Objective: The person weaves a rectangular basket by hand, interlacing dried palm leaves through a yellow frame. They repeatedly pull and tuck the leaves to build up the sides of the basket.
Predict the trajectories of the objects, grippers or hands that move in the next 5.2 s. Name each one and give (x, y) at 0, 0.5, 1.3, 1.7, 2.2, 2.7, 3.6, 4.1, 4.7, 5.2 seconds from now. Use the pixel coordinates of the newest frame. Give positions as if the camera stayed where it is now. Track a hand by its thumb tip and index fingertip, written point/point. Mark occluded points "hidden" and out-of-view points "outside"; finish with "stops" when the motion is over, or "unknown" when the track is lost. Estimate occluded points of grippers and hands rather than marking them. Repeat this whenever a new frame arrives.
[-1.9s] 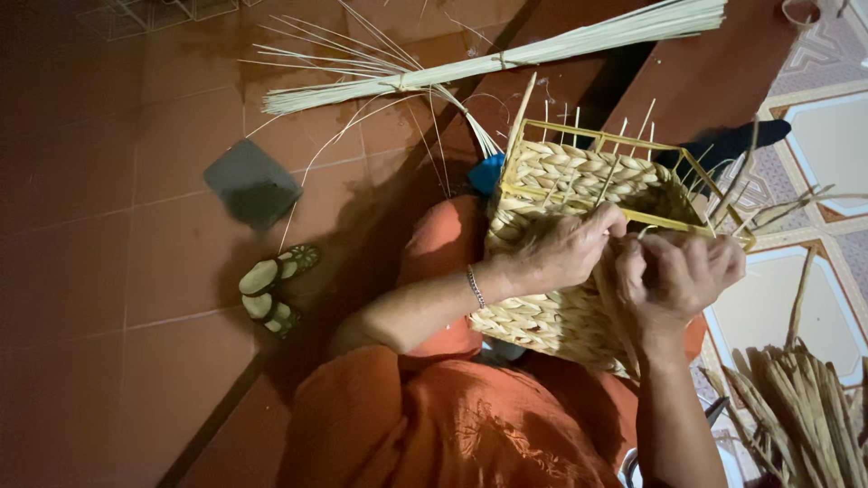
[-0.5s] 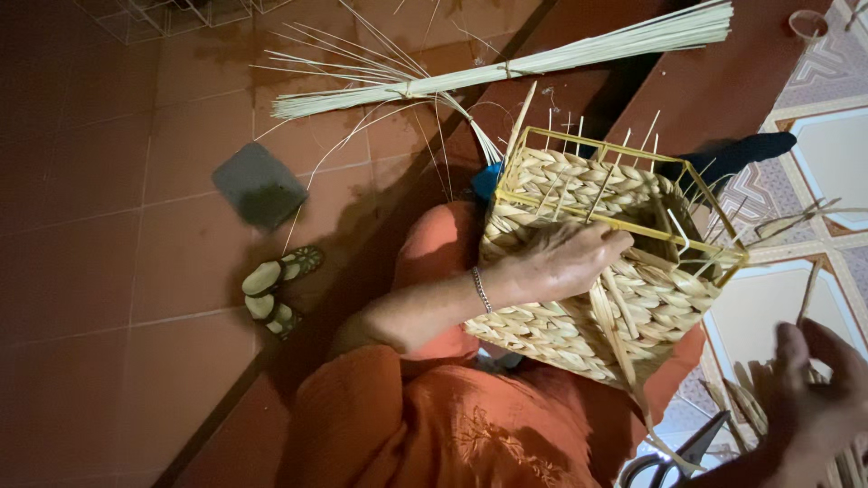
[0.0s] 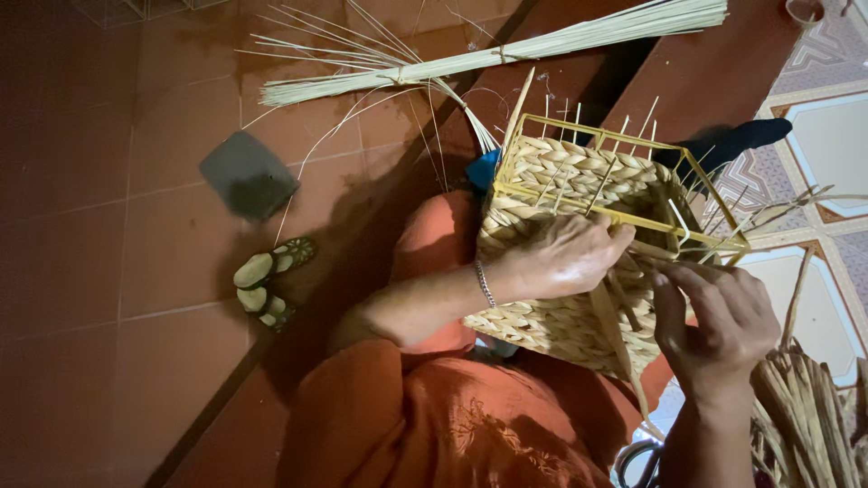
woven basket with yellow frame: (597, 244) (600, 246) (599, 234) (599, 252) (594, 251) (594, 254) (628, 270) (632, 268) (584, 251) (607, 250)
long dried palm leaf strip: hidden hidden hidden hidden hidden hidden hidden hidden (799, 383) (764, 334)
left hand: (597, 249)/(615, 235) (596, 243)/(622, 238) (586, 243)/(627, 232) (598, 260)/(617, 258) (596, 250)/(627, 233) (585, 251)/(594, 250) (592, 264)/(609, 260) (590, 278)/(601, 267) (573, 282)/(601, 274) (589, 278)/(607, 269)
right hand: (664, 272)/(670, 274) (656, 277)/(661, 235) (713, 289)/(719, 274) (735, 364)/(742, 363) (647, 282)/(671, 298) (655, 293)/(694, 329) (770, 407)/(779, 405) (780, 401)/(790, 402) (740, 348)/(767, 348) (630, 277)/(652, 273)

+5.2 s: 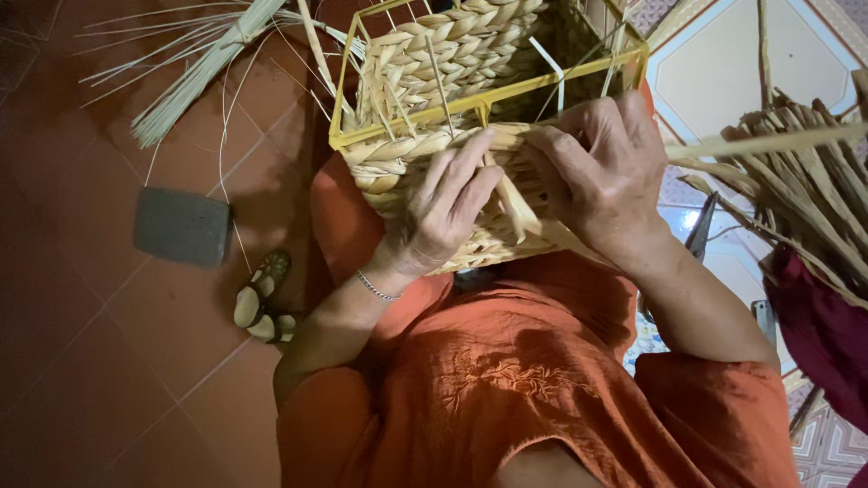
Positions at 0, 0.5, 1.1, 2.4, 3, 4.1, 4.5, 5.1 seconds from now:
woven basket with yellow frame: (486, 136) (487, 133) (481, 136) (492, 129) (491, 130) (482, 122) (489, 124) (499, 118)
long dried palm leaf strip: (692, 150) (714, 140) (737, 116) (710, 94) (758, 92) (696, 156) (751, 170) (752, 146)
left hand: (485, 176)/(493, 160) (497, 156)/(523, 107) (546, 169)/(531, 129) (517, 108)/(527, 82) (523, 166)/(560, 101) (541, 98)/(526, 109) (554, 63)/(564, 27) (531, 147)/(600, 79)
right hand: (526, 152)/(543, 138) (551, 178)/(545, 123) (584, 158)/(625, 143) (578, 187)/(616, 161) (619, 146)/(629, 123) (591, 125)/(618, 120) (614, 140)/(635, 110) (647, 117)/(679, 95)

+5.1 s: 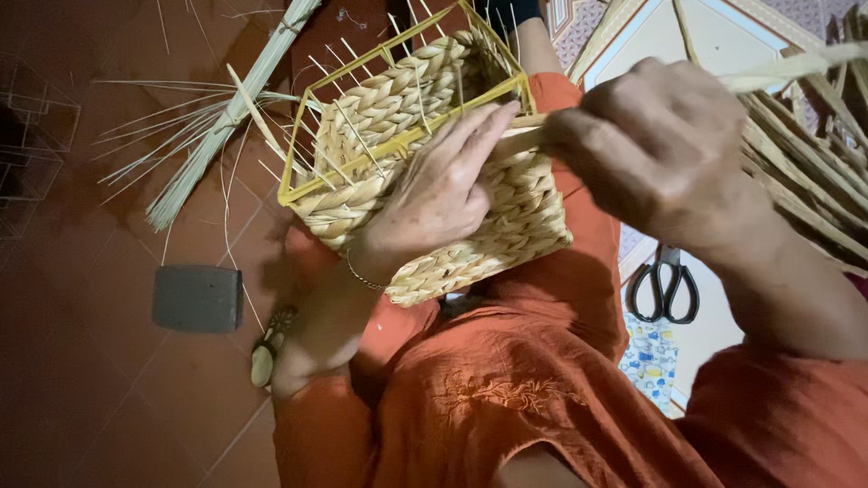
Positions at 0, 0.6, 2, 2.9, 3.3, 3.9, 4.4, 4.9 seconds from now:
woven basket with yellow frame: (427, 160) (430, 159) (422, 155) (410, 169) (424, 160) (408, 158) (403, 170) (414, 156)
long dried palm leaf strip: (651, 142) (600, 163) (571, 26) (555, 30) (510, 250) (420, 76) (433, 113) (679, 74)
left hand: (465, 178)/(502, 111) (495, 156)/(486, 157) (517, 116)/(501, 79) (520, 150)/(507, 151) (440, 248)/(435, 227) (327, 180)/(278, 160) (314, 177)/(273, 146) (319, 171)/(278, 144)
right hand: (541, 137)/(563, 114) (519, 132)/(560, 102) (577, 101)/(566, 87) (523, 100)/(525, 85) (557, 75)/(585, 62) (538, 62)/(549, 92) (525, 115)/(527, 118) (624, 81)/(605, 86)

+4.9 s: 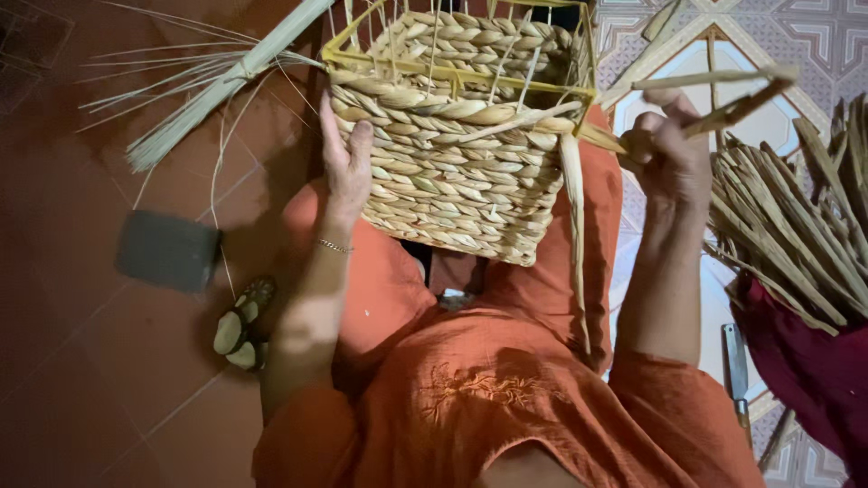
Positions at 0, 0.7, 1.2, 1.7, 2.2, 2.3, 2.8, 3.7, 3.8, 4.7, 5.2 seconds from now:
woven basket with yellow frame: (457, 133) (462, 114) (470, 99) (452, 105) (487, 132) (495, 139) (503, 140) (502, 137) (502, 135) (509, 136) (514, 139)
long dried palm leaf strip: (726, 114) (709, 116) (678, 129) (607, 144) (484, 204) (473, 210) (471, 188) (502, 212) (501, 210) (496, 203) (499, 200)
left hand: (363, 121)/(328, 84) (538, 121)/(560, 90) (566, 95)/(558, 107) (487, 102)/(488, 113) (347, 135)/(349, 132) (353, 136)/(356, 133) (393, 131)/(373, 108) (444, 165)/(433, 124) (445, 161)/(432, 119) (435, 154)/(428, 149) (446, 113)/(423, 54)
right hand: (675, 108)/(655, 111) (708, 159)/(654, 147) (672, 69)/(679, 66) (602, 84)/(590, 84) (608, 135)/(618, 95) (600, 162)/(620, 124) (582, 154)/(600, 132) (503, 113)/(521, 124) (514, 111)/(533, 126) (497, 130)/(529, 135) (541, 163)/(566, 176)

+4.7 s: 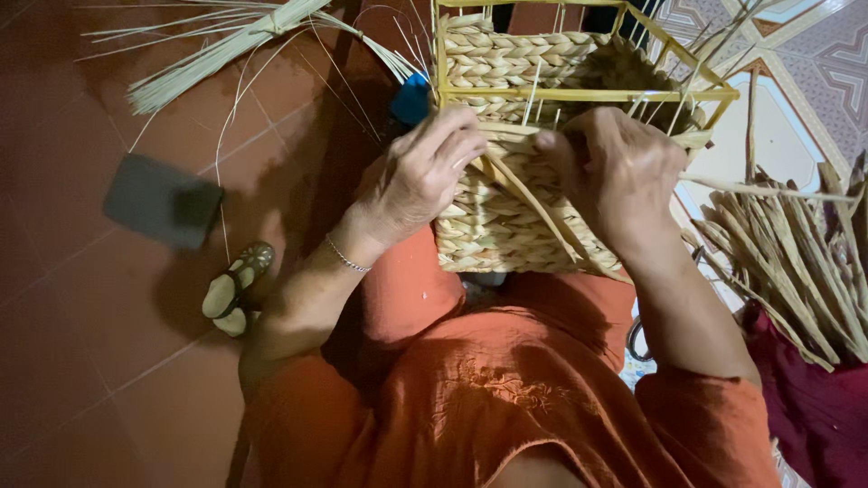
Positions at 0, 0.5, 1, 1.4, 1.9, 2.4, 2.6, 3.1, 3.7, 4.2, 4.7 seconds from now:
woven basket with yellow frame: (559, 140) (563, 143) (558, 143) (566, 140) (565, 138) (559, 131) (558, 122) (563, 142) (550, 145) (544, 135) (548, 147)
long dried palm leaf strip: (536, 206) (539, 203) (504, 177) (540, 178) (654, 139) (511, 30) (521, 32) outside outside outside outside
left hand: (479, 148)/(474, 142) (492, 108)/(488, 43) (486, 110)/(498, 30) (498, 109)/(508, 74) (505, 114)/(512, 84) (487, 115)/(492, 100) (470, 92)/(507, 71) (472, 110)/(514, 107) (515, 92)/(517, 100) (497, 105)/(516, 103) (486, 80)/(502, 88)
right hand: (546, 132)/(578, 141) (582, 170)/(605, 186) (528, 210)/(537, 172) (567, 195)/(561, 172) (599, 150)/(599, 153) (502, 137)/(501, 109) (509, 138)/(503, 101) (484, 170)/(499, 116) (492, 151)/(487, 133) (484, 150)/(474, 128) (485, 155)/(470, 131)

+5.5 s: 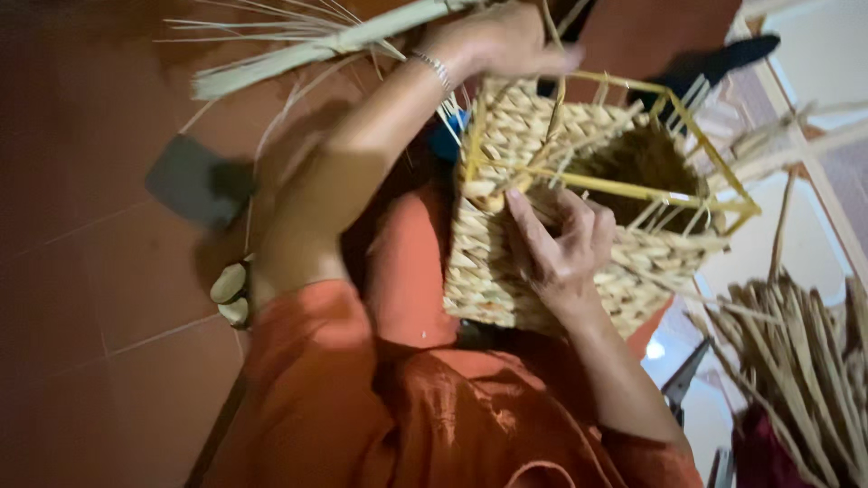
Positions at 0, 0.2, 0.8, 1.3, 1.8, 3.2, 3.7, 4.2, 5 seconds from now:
long dried palm leaf strip: (559, 95) (559, 94) (579, 108) (620, 115) (665, 137) (692, 149) (647, 175) (604, 285) (285, 208)
left hand: (565, 52)/(512, 60) (550, 132)/(492, 106) (560, 165)/(548, 162) (591, 170)/(585, 158) (591, 195)/(601, 181) (536, 180)/(515, 168) (557, 210)/(588, 193) (569, 209)/(580, 197) (510, 188)/(545, 189)
right hand: (520, 213)/(516, 194) (526, 213)/(523, 208) (525, 226)/(518, 205) (535, 246)/(527, 232) (572, 231)/(584, 213) (601, 217)/(625, 209) (626, 262)/(628, 229) (618, 357)/(626, 294) (592, 216)/(579, 181)

